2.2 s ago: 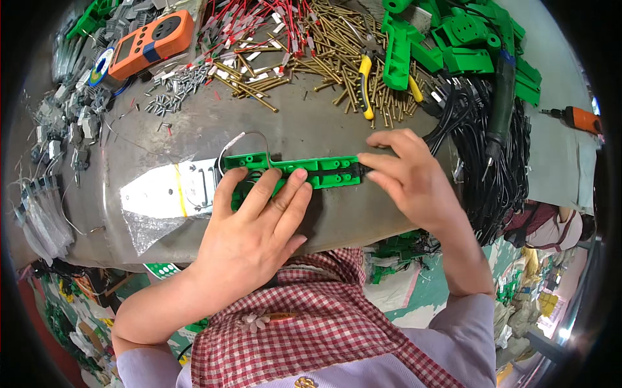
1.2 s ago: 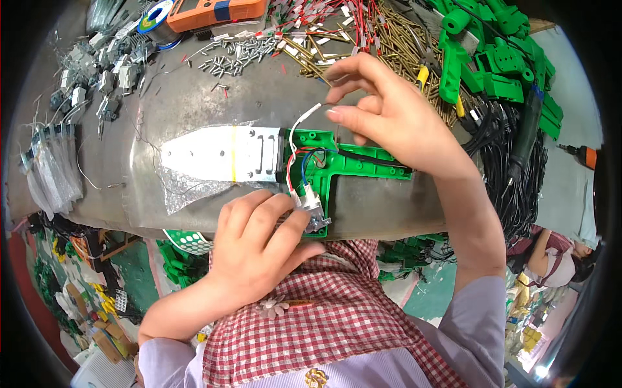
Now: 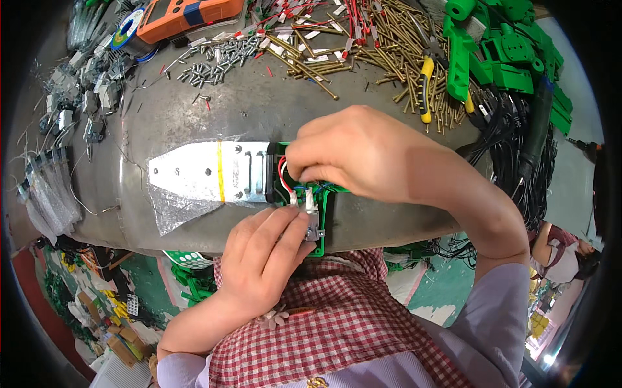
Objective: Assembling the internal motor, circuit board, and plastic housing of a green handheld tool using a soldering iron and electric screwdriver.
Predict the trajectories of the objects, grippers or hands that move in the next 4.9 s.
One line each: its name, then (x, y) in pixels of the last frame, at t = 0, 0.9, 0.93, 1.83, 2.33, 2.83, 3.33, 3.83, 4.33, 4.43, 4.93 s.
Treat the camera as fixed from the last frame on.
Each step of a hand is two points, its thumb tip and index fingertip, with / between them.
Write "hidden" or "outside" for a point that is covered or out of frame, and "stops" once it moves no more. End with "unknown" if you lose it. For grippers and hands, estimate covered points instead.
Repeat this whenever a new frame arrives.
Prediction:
green tool body with metal heating plate: (274, 173) (268, 180) (267, 180) (289, 170) (291, 164) (287, 162) (277, 169) (286, 162) (287, 161) (284, 161) (289, 159)
green plastic housing half: (463, 53) (463, 53) (463, 53) (463, 53) (463, 53) (463, 53) (457, 47) (426, 27) (518, 170) (502, 189) (413, 206)
left hand: (304, 245)/(303, 216) (305, 244)/(308, 223) (304, 246)/(307, 221) (298, 238)/(301, 204) (300, 246)/(307, 202) (304, 238)/(305, 202) (292, 246)/(300, 208) (297, 240)/(306, 203) stops
right hand: (311, 179)/(302, 174) (321, 180)/(312, 174) (321, 180)/(312, 175) (341, 202)/(310, 152) (317, 179)/(310, 163) (322, 184)/(312, 176) (435, 61)/(455, 52) (463, 84)/(451, 63) (449, 173)/(444, 122) (438, 194)/(440, 140) (387, 204)/(387, 160)

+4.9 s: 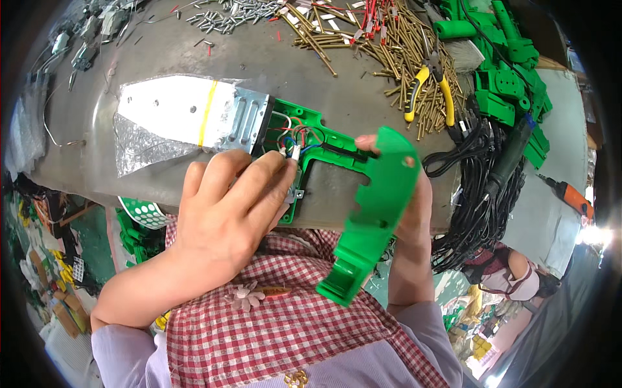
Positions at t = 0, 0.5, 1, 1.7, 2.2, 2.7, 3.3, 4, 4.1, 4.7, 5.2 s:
green tool body with metal heating plate: (270, 126) (248, 119) (231, 114) (224, 116) (198, 125) (212, 109) (226, 123) stops
green plastic housing half: (384, 194) (311, 151) (298, 148) (281, 146) (302, 166) (308, 142) (272, 136) stops
small silver screw: hidden hidden hidden hidden hidden hidden hidden hidden (273, 58) (283, 236) (283, 236)
left hand: (268, 206)/(286, 164) (268, 204)/(266, 129) (266, 202)/(250, 114) (268, 204)/(247, 117) (342, 175)/(363, 80) (315, 147)/(315, 85) (189, 31)/(193, 22) (178, 27)/(176, 23) (186, 48)/(185, 40) (254, 223)/(247, 213) (275, 165)/(263, 125)
right hand: (359, 188)/(368, 145) (340, 165)/(347, 124) (321, 176)/(343, 103) (280, 178)/(304, 86) (323, 136)/(331, 102) (318, 141)/(324, 110) (260, 34)/(257, 28) (295, 45)/(288, 34) (294, 71)/(288, 57) (312, 189)/(305, 177) (291, 85)/(277, 45)

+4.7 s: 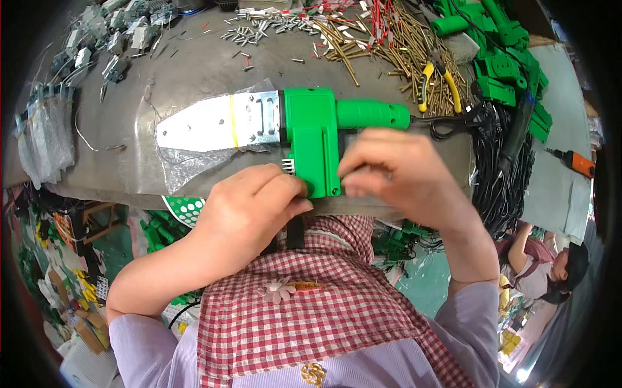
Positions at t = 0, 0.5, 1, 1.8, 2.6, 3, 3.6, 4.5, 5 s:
green tool body with metal heating plate: (276, 117) (276, 117) (276, 117) (285, 159) (260, 137) (260, 137) (249, 151) (254, 153) (261, 131)
green plastic housing half: (314, 128) (314, 128) (314, 128) (310, 164) (305, 147) (305, 147) (303, 153) (303, 157) (310, 202)
black electric screwdriver: (516, 134) (516, 134) (516, 134) (516, 134) (516, 134) (516, 134) (516, 134) (542, 152) (524, 159)
long brass screw: hidden hidden hidden hidden hidden (364, 176) (363, 152) (352, 135) (352, 135)
long brass screw: hidden hidden hidden hidden hidden (300, 57) (336, 89) hidden hidden
small silver screw: hidden (311, 89) (317, 108) (317, 108) (317, 108) (317, 108) hidden hidden hidden
left hand: (302, 209)/(298, 198) (320, 154)/(309, 118) (260, 87)/(263, 68) (382, 133)/(383, 122) (323, 38)/(332, 29) (289, 69)/(300, 55) (318, 105)/(336, 88) (327, 117)/(325, 107) (365, 154)/(394, 107)
right hand: (353, 172)/(348, 161) (326, 86)/(311, 53) (308, 56)/(311, 49) (383, 163)/(392, 151) (389, 78)/(392, 73) (364, 191)/(369, 182) (356, 178)/(361, 171) (528, 148)/(543, 146) (543, 156)/(547, 97)

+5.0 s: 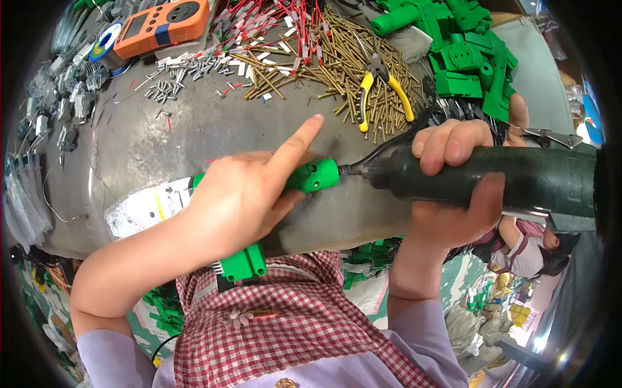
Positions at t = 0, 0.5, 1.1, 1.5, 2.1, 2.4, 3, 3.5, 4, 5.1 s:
green tool body with metal heating plate: (185, 196) (197, 202) (196, 198) (200, 192) (198, 194) (204, 180) (148, 174) (143, 188) (144, 195) (167, 215)
green plastic housing half: (241, 257) (217, 190) (216, 188) (219, 182) (216, 182) (223, 169) (278, 207) (263, 183) (255, 188) (274, 238)
black electric screwdriver: (481, 179) (432, 165) (396, 175) (430, 197) (392, 183) (430, 212) (308, 357) outside (201, 365) (105, 177)
left hand: (293, 197)/(315, 140) (296, 204)/(301, 169) (294, 191)/(295, 176) (301, 198)/(304, 163) (296, 199)/(300, 171) (304, 187)/(307, 160) (294, 174)/(295, 124) (265, 206)/(264, 124) (231, 200)/(265, 153) (236, 232)/(270, 217)
right hand: (504, 185)/(512, 88) (401, 227)/(447, 60) (372, 237)/(412, 56) (419, 228)/(436, 66) (397, 256)/(399, 71) (400, 223)/(460, 81) (327, 368)/(342, 253) outside/(398, 164) (281, 376)/(220, 277) (269, 309)/(137, 152)

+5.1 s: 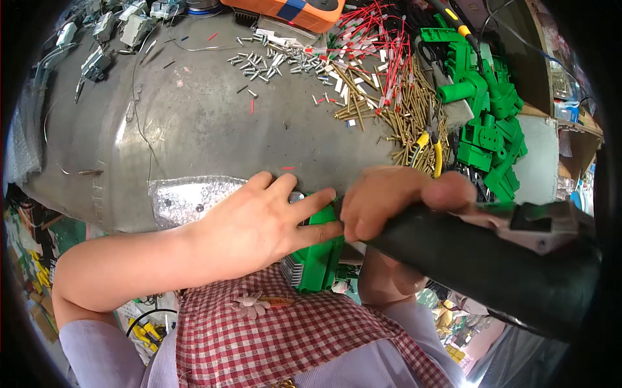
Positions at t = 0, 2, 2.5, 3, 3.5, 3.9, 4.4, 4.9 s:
green tool body with metal heating plate: (209, 197) (274, 217) (277, 216) (287, 221) (271, 210) (352, 197) hidden (115, 162)
green plastic housing half: (321, 247) (310, 224) (310, 224) (317, 223) (304, 220) (388, 207) hidden (159, 209)
black electric screwdriver: (471, 257) (422, 231) (409, 237) (412, 243) (458, 228) (481, 210) stops
bundled black power cord: (427, 193) (427, 193) (427, 193) (427, 193) (427, 193) (403, 212) (373, 234) (265, 285)
left hand: (290, 236)/(326, 231) (271, 240)/(301, 178) (274, 240)/(302, 180) (293, 249)/(303, 183) (254, 237)/(291, 180) (293, 199)/(412, 174) (393, 317)/(433, 264) (270, 327)/(285, 309)
right hand: (388, 312)/(398, 204) (467, 228)/(460, 198) (454, 243)/(452, 215) (452, 246)/(452, 222) (490, 226)/(476, 205) (401, 213)/(422, 177) unknown

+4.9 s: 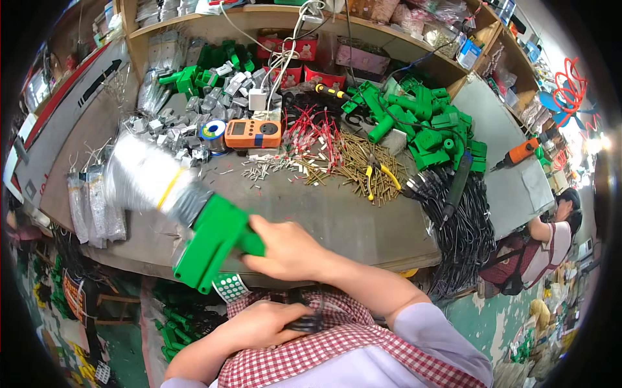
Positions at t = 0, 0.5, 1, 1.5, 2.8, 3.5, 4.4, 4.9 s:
green tool body with metal heating plate: (197, 208) (138, 336) (146, 333) (134, 315) hidden hidden hidden hidden
green plastic housing half: (218, 233) (141, 337) (144, 338) (138, 316) hidden hidden hidden hidden
bundled black power cord: (306, 323) (99, 353) (156, 349) (126, 323) hidden hidden hidden hidden
bubble-wrapped metal heating plate: hidden hidden hidden hidden (63, 192) (238, 235) (246, 242) (250, 237)
black plastic ring: hidden hidden hidden hidden (328, 222) (341, 230) (298, 247) (301, 242)
green plastic housing half: (384, 126) (384, 126) (384, 126) (384, 126) (384, 126) (384, 126) (384, 126) (413, 117)
left hand: (305, 333)/(314, 314) (69, 341)/(74, 335) (158, 348)/(164, 352) (113, 313)/(115, 315) (66, 202)/(59, 201) (303, 248)/(304, 237) (299, 257)/(304, 225) (312, 256)/(312, 216)
right hand: (243, 258)/(249, 225) (364, 113)/(365, 109) (379, 110)/(378, 106) (387, 114)/(388, 111) (338, 238)/(321, 224) (345, 244)/(338, 219) (341, 174)/(343, 167) (433, 121)/(445, 115)

